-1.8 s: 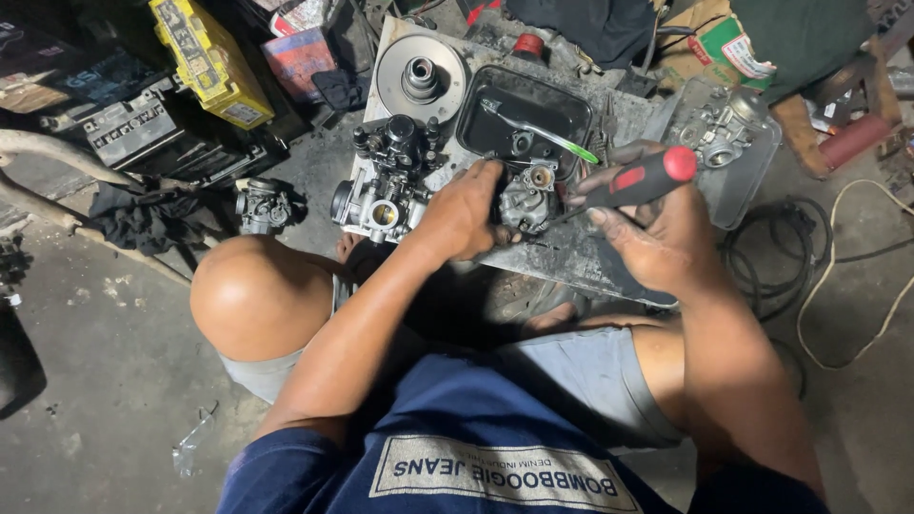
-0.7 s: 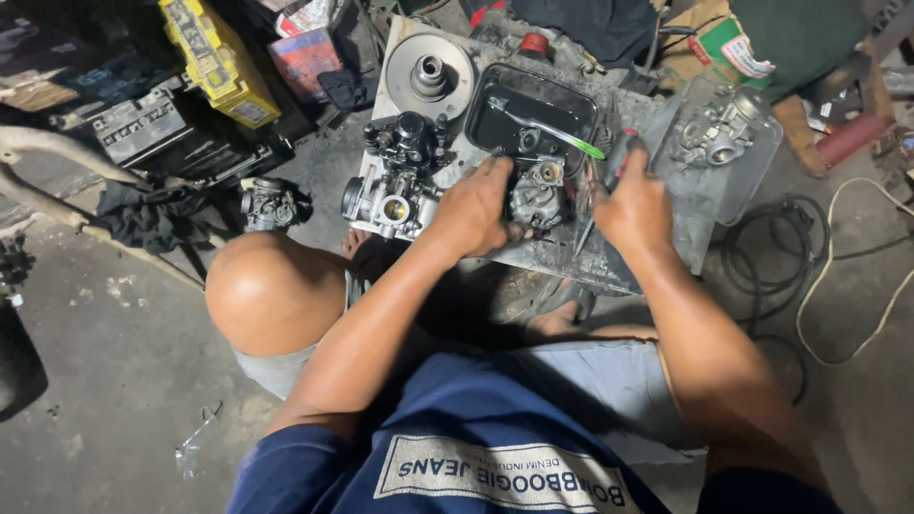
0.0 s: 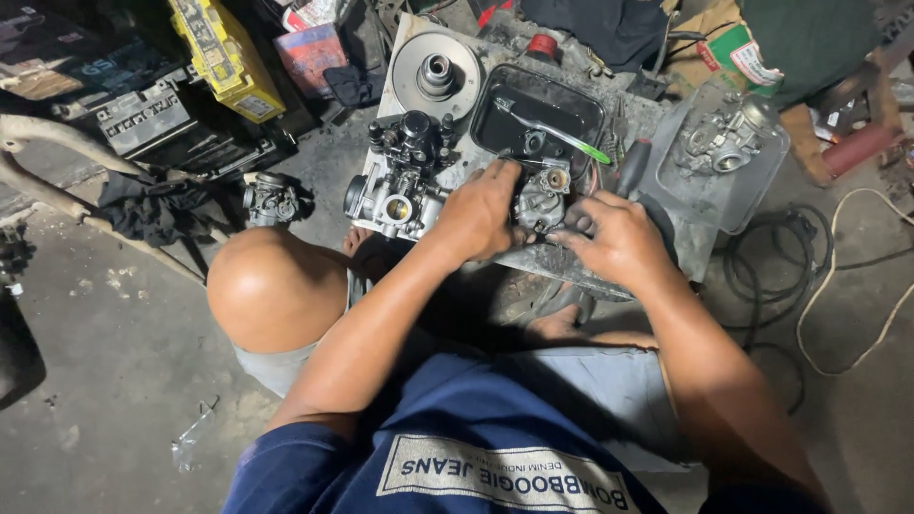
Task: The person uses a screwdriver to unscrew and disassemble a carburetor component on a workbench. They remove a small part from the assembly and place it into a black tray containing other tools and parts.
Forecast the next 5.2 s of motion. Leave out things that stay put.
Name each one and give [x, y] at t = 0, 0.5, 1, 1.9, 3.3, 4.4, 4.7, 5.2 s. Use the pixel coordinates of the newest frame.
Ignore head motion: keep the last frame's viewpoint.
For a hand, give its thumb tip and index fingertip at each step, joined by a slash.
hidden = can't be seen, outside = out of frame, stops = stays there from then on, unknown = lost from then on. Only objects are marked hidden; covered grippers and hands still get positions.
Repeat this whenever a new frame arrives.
grey metal carburetor: [541, 201] [542, 200] [543, 201] [542, 208] [541, 203] [538, 218] stops
left hand: [521, 239]/[514, 175] [521, 241]/[512, 178] [525, 240]/[514, 176] [520, 247]/[515, 183] [538, 224]/[513, 181] [504, 210]/[498, 186] [503, 208]/[498, 189] [501, 208]/[504, 196]
right hand: [565, 242]/[574, 224] [566, 235]/[571, 224] [589, 222]/[591, 208] [594, 186]/[595, 170] [569, 218]/[570, 190] [524, 254]/[557, 175] stops

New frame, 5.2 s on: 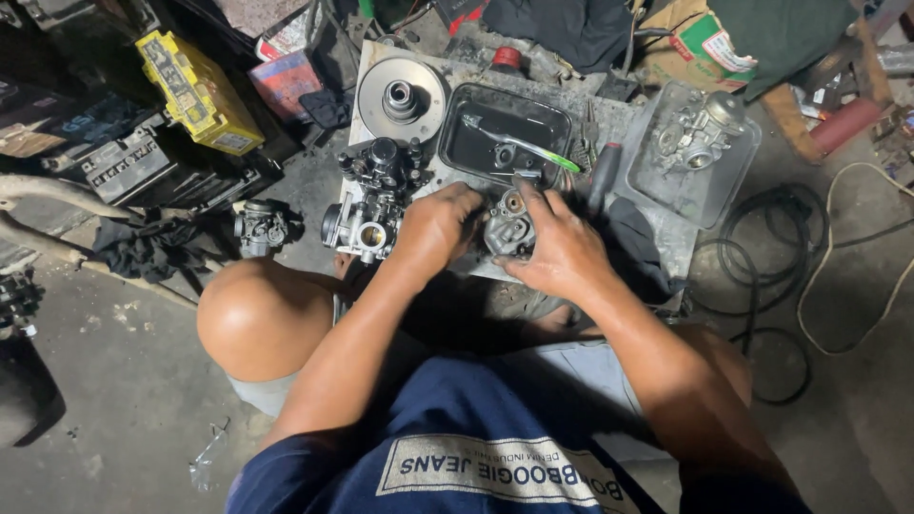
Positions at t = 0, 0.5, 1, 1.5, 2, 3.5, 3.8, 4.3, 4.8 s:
red and black screwdriver: [601, 180] [601, 180] [601, 180] [583, 186] [585, 154] [426, 216] [432, 213] [374, 230] hidden
left hand: [476, 220]/[477, 207] [478, 219]/[475, 206] [473, 216]/[478, 202] [477, 204]/[481, 196] [499, 219]/[483, 206] [507, 238]/[487, 210] stops
right hand: [505, 265]/[523, 185] [506, 265]/[525, 175] [585, 208]/[612, 198] [588, 207]/[607, 201] [603, 173]/[626, 152] [507, 207]/[514, 178] [513, 208]/[547, 149] [502, 214]/[541, 148] [525, 206]/[536, 154]

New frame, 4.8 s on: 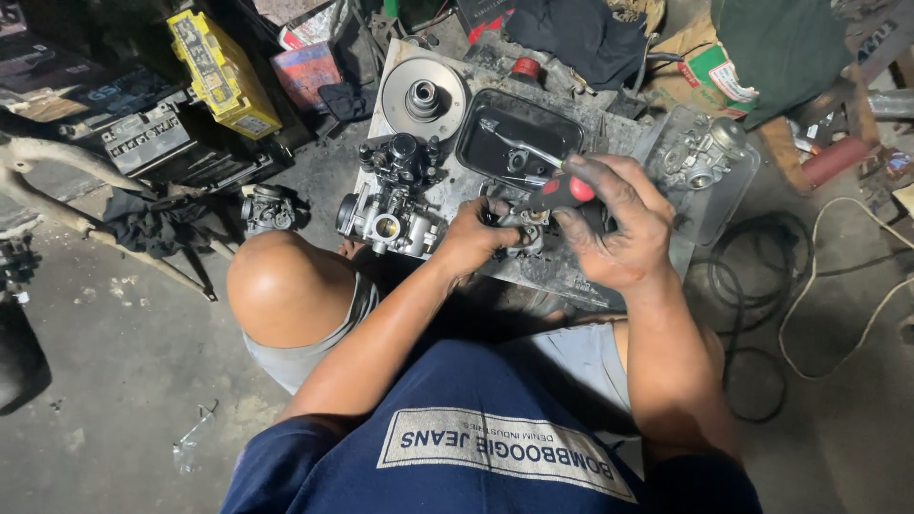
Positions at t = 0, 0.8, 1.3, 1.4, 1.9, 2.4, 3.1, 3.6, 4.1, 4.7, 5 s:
red and black screwdriver: [558, 194] [568, 206] [577, 211] [578, 207] [568, 209] [570, 204] [571, 196] stops
right hand: [555, 206]/[571, 158] [565, 213]/[571, 178] [559, 219]/[574, 180] [573, 221]/[575, 178] [543, 225]/[560, 175] [543, 222]/[567, 167] [574, 212]/[582, 165] [583, 210]/[595, 157] [583, 208]/[595, 160] [576, 214]/[591, 164] [565, 206]/[591, 162]

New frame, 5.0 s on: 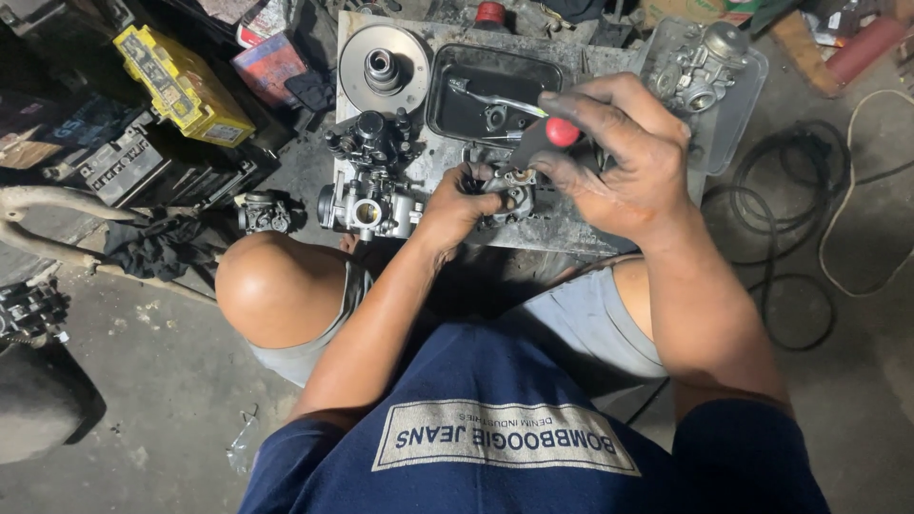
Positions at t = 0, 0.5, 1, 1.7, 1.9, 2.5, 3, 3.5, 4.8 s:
right hand: [530, 156]/[547, 100] [518, 169]/[540, 110] [523, 162]/[541, 102] [547, 163]/[542, 100] [519, 161]/[541, 89] [533, 159]/[542, 92] [525, 155]/[534, 89] [516, 171]/[526, 104] [538, 151]/[532, 94]

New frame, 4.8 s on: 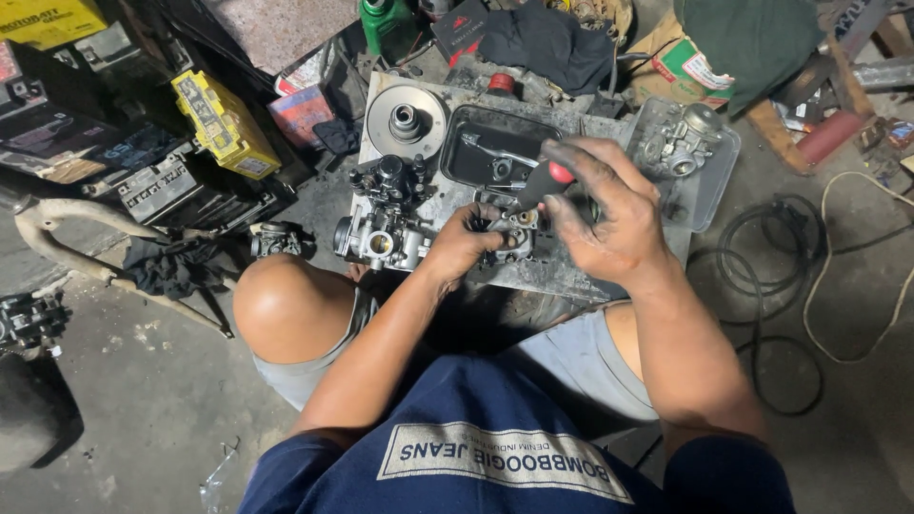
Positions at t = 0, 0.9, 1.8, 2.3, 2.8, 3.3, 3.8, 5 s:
red and black screwdriver: [544, 183] [539, 186] [543, 180] [533, 179] [542, 176] [578, 171] [637, 148] [574, 183]
grey metal carburetor: [511, 236] [511, 234] [511, 235] [509, 232] [512, 232] [529, 230] stops
left hand: [509, 241]/[497, 219] [507, 240]/[498, 217] [505, 242]/[494, 216] [510, 241]/[499, 213] [507, 232]/[499, 208] [504, 215]/[498, 203] [515, 214]/[512, 204] [551, 219]/[539, 202]
right hand: [547, 192]/[545, 146] [533, 202]/[547, 150] [532, 202]/[553, 133] [523, 207]/[528, 153] [531, 198]/[543, 147] [560, 194]/[581, 141] [597, 175]/[646, 108] [546, 212]/[554, 203]

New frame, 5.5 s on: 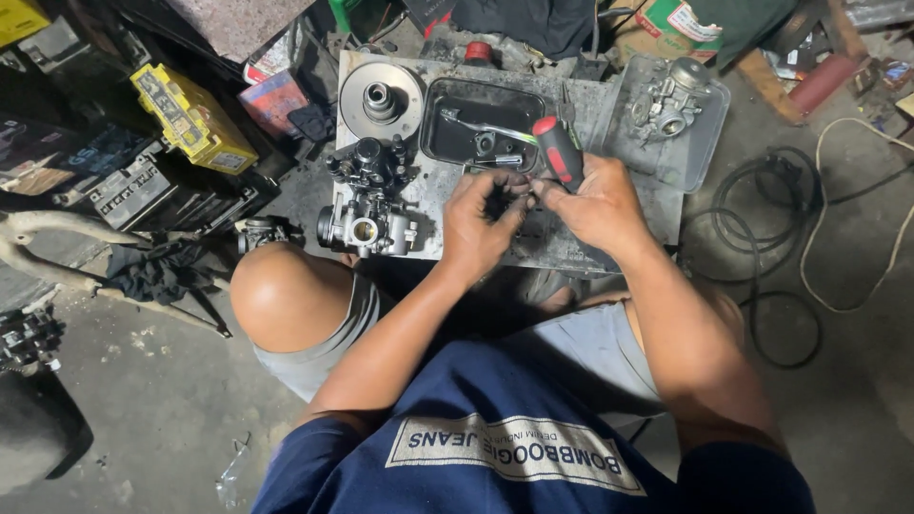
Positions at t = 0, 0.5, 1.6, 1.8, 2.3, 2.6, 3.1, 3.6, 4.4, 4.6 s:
red and black screwdriver: [560, 158] [561, 165] [566, 159] [570, 155] [552, 167] [542, 171] [535, 174] [541, 167] [568, 149] [576, 146]
grey metal carburetor: [514, 210] [514, 210] [498, 204] stops
left hand: [533, 201]/[520, 183] [492, 191]/[485, 177] [482, 214]/[474, 181] [498, 235]/[483, 184] [497, 241]/[482, 189] [500, 241]/[481, 189] [500, 243]/[484, 185] [495, 245]/[485, 185] stops
right hand: [542, 189]/[546, 183] [544, 181]/[549, 185] [543, 170]/[547, 169] [546, 166]/[549, 163] [526, 187]/[530, 176] [524, 193]/[532, 191] [517, 194]/[526, 197] [523, 184]/[528, 196] [555, 157]/[555, 160] [570, 161]/[569, 157]

